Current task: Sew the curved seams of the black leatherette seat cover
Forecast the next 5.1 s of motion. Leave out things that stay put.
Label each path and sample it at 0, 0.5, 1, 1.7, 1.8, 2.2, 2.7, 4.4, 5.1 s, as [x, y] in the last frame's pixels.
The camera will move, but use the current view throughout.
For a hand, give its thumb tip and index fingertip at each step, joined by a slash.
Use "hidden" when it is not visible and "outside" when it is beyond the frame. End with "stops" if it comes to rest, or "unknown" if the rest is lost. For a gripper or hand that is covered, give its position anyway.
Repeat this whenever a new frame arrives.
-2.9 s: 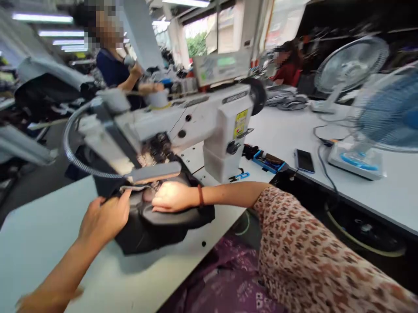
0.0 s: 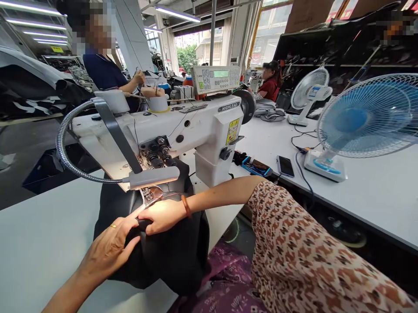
black leatherette seat cover: [155, 233] [158, 235] [160, 235] [150, 218] [154, 218] [154, 217] [158, 217] [163, 216] [162, 215]
left hand: [135, 231]/[139, 223] [133, 212]/[132, 213] [144, 220]/[142, 213] [142, 229]/[153, 211] [144, 229]/[155, 210] [150, 228]/[155, 210] [154, 224]/[156, 206] [154, 220]/[155, 205] [153, 219]/[154, 205]
right hand: [146, 232]/[147, 227] [147, 217]/[158, 216] [152, 217]/[154, 219] [155, 212]/[159, 213] unknown

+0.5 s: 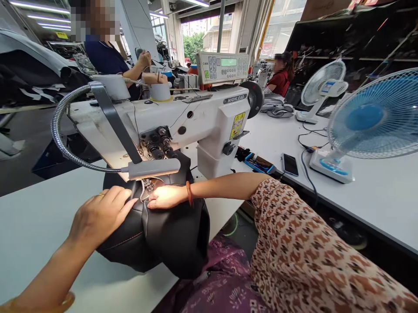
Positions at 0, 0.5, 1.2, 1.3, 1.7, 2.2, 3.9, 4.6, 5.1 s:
black leatherette seat cover: [157, 226] [158, 226] [149, 210] [153, 210] [153, 208] [157, 209] [163, 209] stops
left hand: [132, 203]/[131, 204] [143, 211]/[142, 204] [141, 220]/[152, 203] [143, 220]/[154, 202] [149, 219]/[155, 202] [153, 216]/[156, 198] [153, 212]/[155, 197] stops
right hand: [146, 209]/[157, 208] [151, 209]/[153, 211] [155, 204]/[158, 205] unknown

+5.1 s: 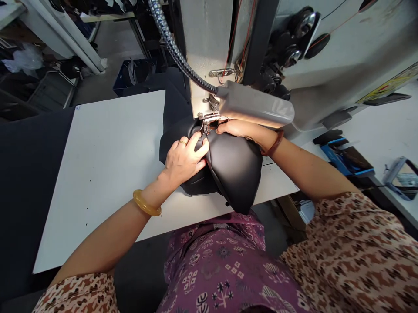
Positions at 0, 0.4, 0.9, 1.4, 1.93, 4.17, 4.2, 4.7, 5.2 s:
black leatherette seat cover: [211, 156] [210, 154] [210, 155] [210, 154] [207, 153] [199, 149] [199, 148] [203, 152] [205, 146]
blue thread snips: [293, 160] [293, 160] [293, 160] [293, 160] [286, 161] [237, 134] [240, 133] [284, 167] [285, 174]
left hand: [203, 156]/[205, 141] [202, 154]/[205, 140] [201, 155]/[205, 141] [215, 150]/[220, 139] [225, 141]/[224, 136] [229, 150]/[230, 151] [229, 149]/[230, 150] [205, 181]/[204, 166] [217, 177]/[219, 179]

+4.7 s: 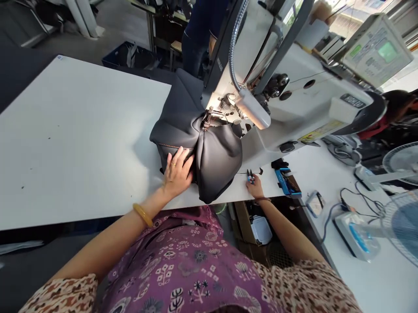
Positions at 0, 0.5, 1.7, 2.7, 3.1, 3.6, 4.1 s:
black leatherette seat cover: [196, 143] [198, 141] [194, 152] [200, 157] [200, 154] [200, 150] [198, 143]
left hand: [191, 168]/[193, 156] [198, 171]/[200, 175] [178, 152]/[201, 142] [187, 153]/[199, 143] [189, 148]/[198, 141] [188, 140]/[198, 138] [171, 158]/[193, 148]
right hand: [248, 181]/[250, 176] [219, 137]/[222, 123] [221, 155]/[212, 157] [219, 143]/[214, 150] [217, 139]/[217, 144] unknown

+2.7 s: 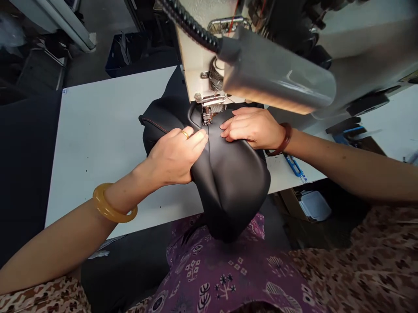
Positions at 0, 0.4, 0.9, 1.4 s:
black leatherette seat cover: [210, 161] [209, 158] [208, 151] [202, 144]
left hand: [192, 161]/[205, 141] [193, 155]/[203, 139] [190, 144]/[202, 134] [178, 170]/[198, 153]
right hand: [230, 136]/[227, 146] [226, 133]/[230, 137] unknown

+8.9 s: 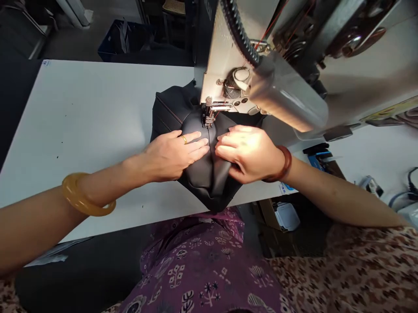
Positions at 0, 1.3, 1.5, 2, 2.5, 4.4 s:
black leatherette seat cover: [202, 148] [206, 146] [211, 146] [207, 144] [204, 141] [203, 138]
left hand: [187, 156]/[207, 148] [192, 171]/[204, 173] [184, 170]/[195, 173] [193, 165]/[208, 154] [195, 149]/[202, 145] [201, 148]/[197, 141]
right hand: [223, 164]/[217, 158] [233, 159]/[240, 160] [253, 156]/[261, 162] [219, 183]/[224, 159] [216, 164]/[221, 147] [209, 152]/[217, 144]

